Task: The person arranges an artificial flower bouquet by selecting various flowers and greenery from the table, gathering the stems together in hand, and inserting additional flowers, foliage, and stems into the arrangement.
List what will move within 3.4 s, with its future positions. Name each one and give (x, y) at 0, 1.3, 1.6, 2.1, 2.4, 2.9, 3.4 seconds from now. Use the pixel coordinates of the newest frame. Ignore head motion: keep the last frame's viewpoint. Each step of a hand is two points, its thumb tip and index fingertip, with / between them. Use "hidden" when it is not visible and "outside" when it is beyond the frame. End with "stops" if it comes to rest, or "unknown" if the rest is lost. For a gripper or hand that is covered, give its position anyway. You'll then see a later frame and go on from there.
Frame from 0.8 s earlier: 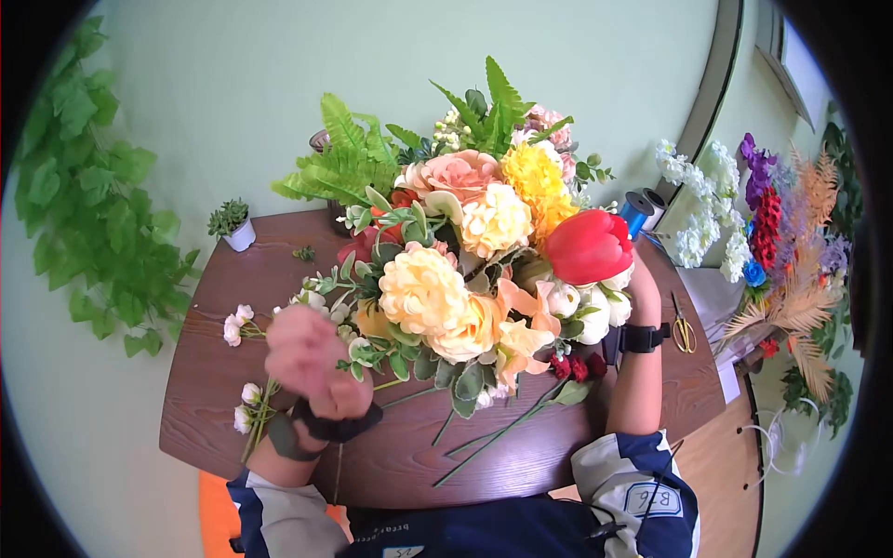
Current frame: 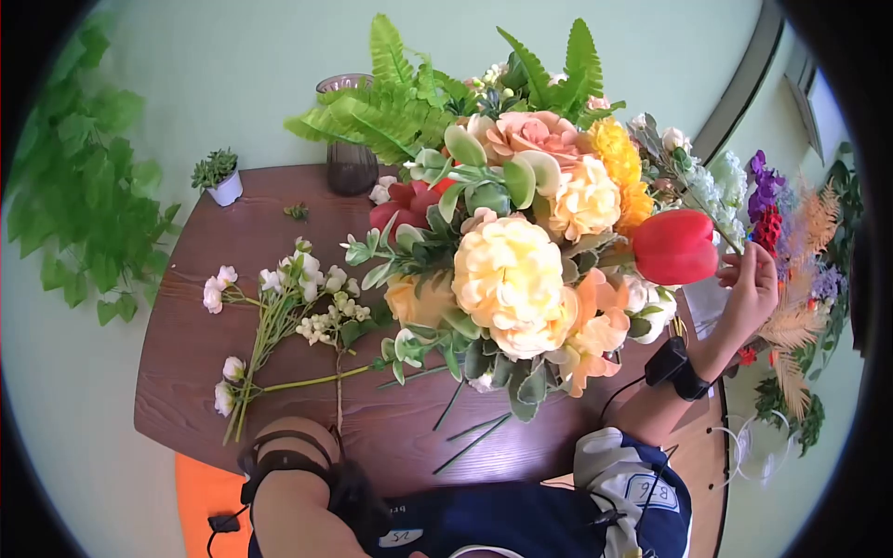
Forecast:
small white flower sprig with gray-green leaves: (684, 174) hidden (748, 236) (750, 224) (744, 204) (724, 214) (663, 245)
left hand: outside outside outside outside outside outside (565, 462)/(554, 441)
right hand: (750, 246)/(745, 244) (697, 243)/(693, 250) (716, 230)/(711, 228) (710, 230)/(711, 233) (705, 234)/(713, 233) (705, 223)/(700, 212) (694, 221)/(694, 216)

